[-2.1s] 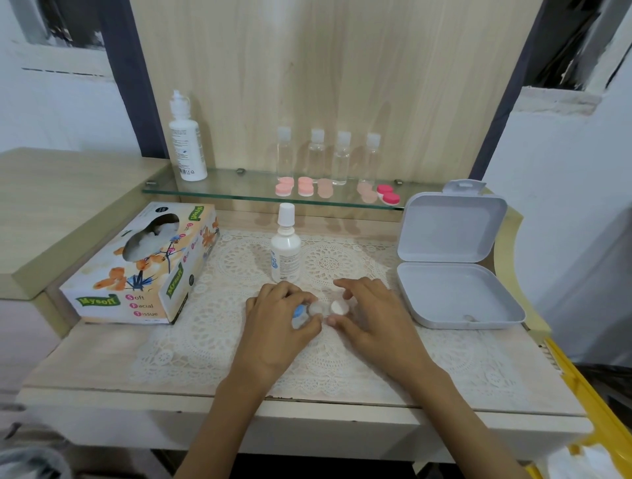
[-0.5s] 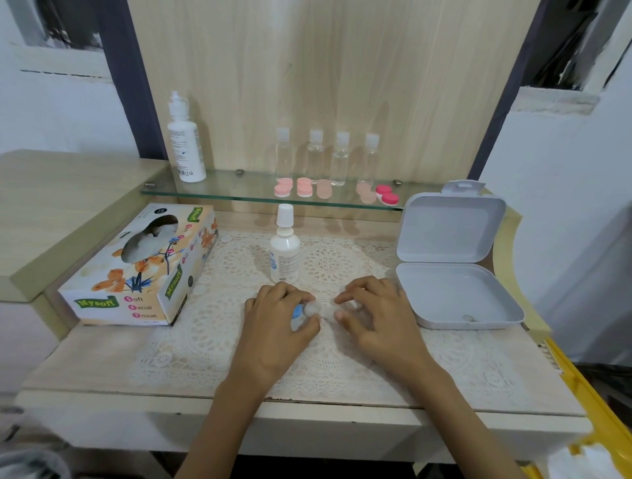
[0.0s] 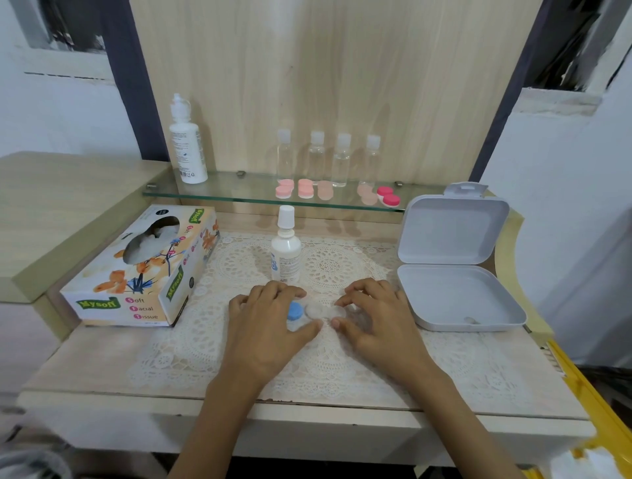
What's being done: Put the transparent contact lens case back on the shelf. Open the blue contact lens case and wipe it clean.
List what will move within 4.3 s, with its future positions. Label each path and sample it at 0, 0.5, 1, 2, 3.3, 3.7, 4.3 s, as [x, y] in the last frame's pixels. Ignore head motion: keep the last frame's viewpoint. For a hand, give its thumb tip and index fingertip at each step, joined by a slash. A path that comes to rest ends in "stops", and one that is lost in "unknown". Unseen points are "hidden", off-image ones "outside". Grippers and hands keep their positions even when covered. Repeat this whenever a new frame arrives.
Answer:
clear contact lens case base: [325, 312] [325, 311] [328, 306] [439, 285] [374, 292] [326, 311] [324, 311]
left hand: [322, 320]/[307, 288] [302, 331]/[277, 276] [304, 331]/[280, 277] [303, 329]/[279, 277] [303, 329]/[279, 277] [303, 328]/[279, 275] [288, 306]/[277, 282]
right hand: [332, 317]/[337, 304] [331, 318]/[335, 305] [332, 316]/[340, 307] [452, 301]/[444, 277] [381, 302]/[382, 287] [338, 315]/[337, 301] [337, 317]/[336, 290]

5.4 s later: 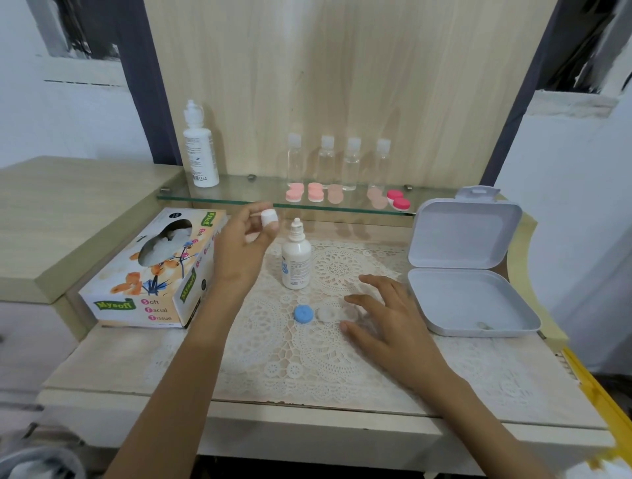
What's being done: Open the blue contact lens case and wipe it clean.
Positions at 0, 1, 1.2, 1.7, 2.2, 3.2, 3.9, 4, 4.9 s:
small white solution bottle: [296, 261] [296, 259] [303, 256] [380, 262] [367, 276] [353, 280] [361, 279] [364, 278] [373, 276]
white bottle cap: [269, 218] [260, 282] stops
left hand: [277, 223]/[274, 205] [262, 296]/[242, 265] [261, 296]/[242, 265] [278, 297]/[271, 268] [335, 321]/[325, 305] stops
right hand: [344, 323]/[343, 297] [276, 277]/[295, 242] [287, 270]/[303, 244] [369, 286]/[371, 250] [363, 293]/[360, 261] [373, 262]/[354, 260] [360, 287]/[358, 264] [366, 287]/[361, 263] [383, 262]/[372, 260]

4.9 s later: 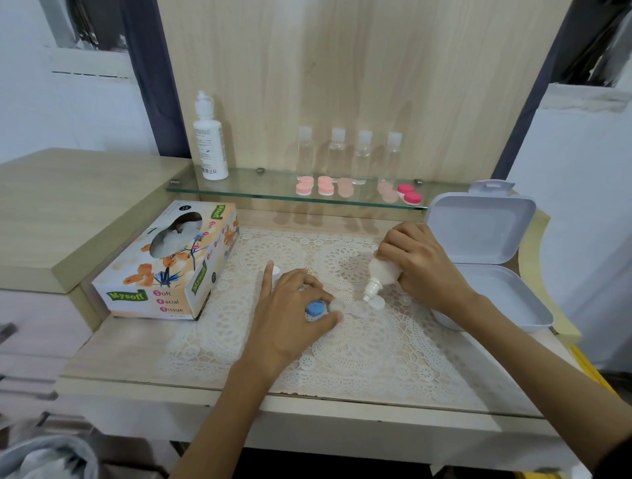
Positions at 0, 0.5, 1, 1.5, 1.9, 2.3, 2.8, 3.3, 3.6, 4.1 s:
blue lens case cap: [315, 308] [315, 308] [315, 308] [314, 306] [314, 306] [314, 303] [335, 301] [339, 305] stops
small white solution bottle: [384, 270] [382, 272] [367, 247] [330, 257] stops
left hand: [345, 312]/[335, 297] [345, 311]/[336, 297] [344, 311]/[335, 294] [324, 307]/[326, 294] [322, 311]/[321, 301] [325, 309]/[320, 300] [340, 306]/[340, 294] [342, 308]/[345, 299] [337, 309]/[346, 298] [338, 307]/[347, 294]
right hand: [394, 256]/[383, 254] [391, 269]/[382, 257] [352, 269]/[361, 232] [315, 270]/[327, 246] [341, 302]/[350, 261] [350, 320]/[355, 298] stops

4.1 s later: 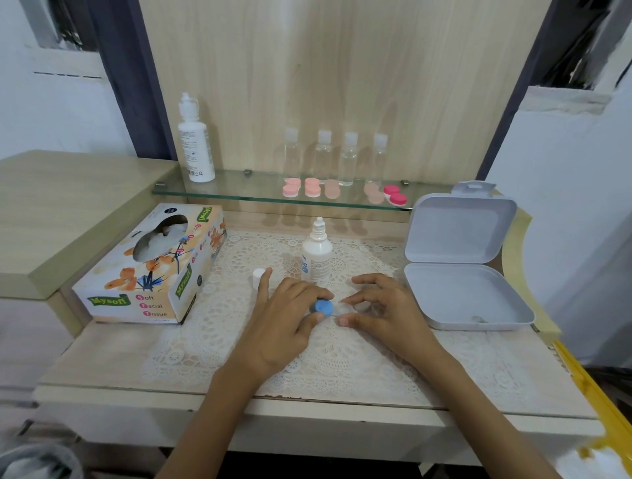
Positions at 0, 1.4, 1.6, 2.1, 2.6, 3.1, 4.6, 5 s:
left hand: [323, 308]/[332, 295] [334, 313]/[329, 295] [331, 310]/[334, 292] [334, 311]/[332, 284] [339, 313]/[334, 284] [333, 310]/[332, 283] [327, 309]/[331, 285] [333, 311]/[331, 289]

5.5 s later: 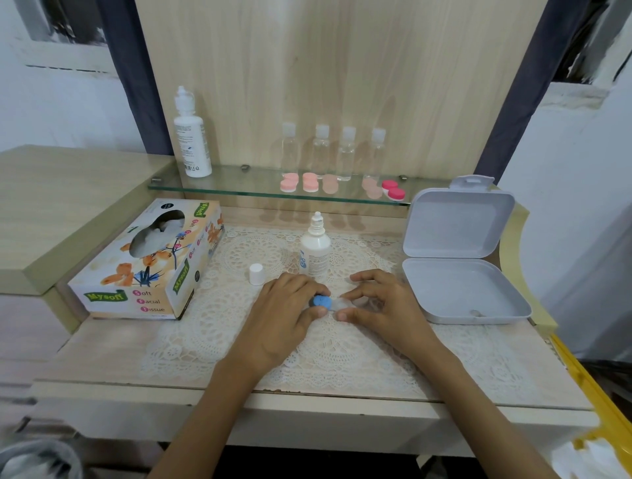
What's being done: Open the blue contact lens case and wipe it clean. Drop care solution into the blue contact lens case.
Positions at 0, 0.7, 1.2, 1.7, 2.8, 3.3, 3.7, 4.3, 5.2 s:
clear contact lens case base: [333, 304] [333, 305] [332, 305] [332, 306] [332, 306] [332, 306] [331, 306] [332, 305] [352, 245]
blue lens case cap: [321, 301] [321, 301] [321, 301] [322, 301] [321, 301] [321, 301] [321, 301] [322, 297] [349, 235]
white lens case cap: hidden [358, 296] [342, 301] [342, 301] [342, 302] [342, 303] [341, 302] [341, 307] [354, 249]
left hand: [326, 305]/[329, 292] [326, 304]/[330, 289] [329, 304]/[331, 290] [328, 306]/[330, 290] [330, 305]/[331, 290] [325, 304]/[330, 289] [324, 303]/[329, 287] [324, 303]/[327, 279] [320, 317]/[322, 279]
right hand: [335, 315]/[340, 297] [365, 302]/[348, 289] [344, 307]/[335, 291] [330, 308]/[339, 292] [337, 308]/[334, 291] [341, 312]/[336, 296] [340, 309]/[336, 293] [333, 313]/[341, 301] [346, 251]/[361, 247]

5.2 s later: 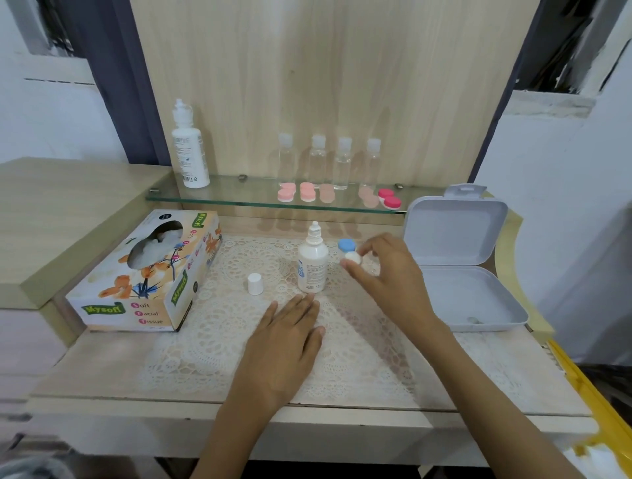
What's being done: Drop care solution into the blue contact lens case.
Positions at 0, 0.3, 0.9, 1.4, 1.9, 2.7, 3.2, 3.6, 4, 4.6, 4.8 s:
clear contact lens case base: [350, 254] [351, 190] stops
blue lens case cap: [347, 245] [350, 183] stops
white lens case cap: [352, 258] [352, 193] stops
translucent pale pink lens case: [368, 197] [367, 193] [366, 187] [364, 182] [349, 283] [336, 317] stops
left hand: [318, 327]/[320, 288] [317, 327]/[320, 288] [318, 326]/[319, 287] [318, 326]/[320, 290] [319, 327]/[318, 291] [330, 316]/[333, 296] [321, 320]/[328, 300] [333, 317]/[320, 304] [337, 320]/[331, 305] [330, 321]/[336, 291] [320, 322]/[337, 289]
right hand: [343, 260]/[358, 256] [350, 190]/[364, 188] [348, 186]/[370, 179] [364, 184]/[368, 173] [354, 289]/[345, 266] [339, 324]/[334, 302] [343, 324]/[336, 305] [338, 323]/[336, 306] stops

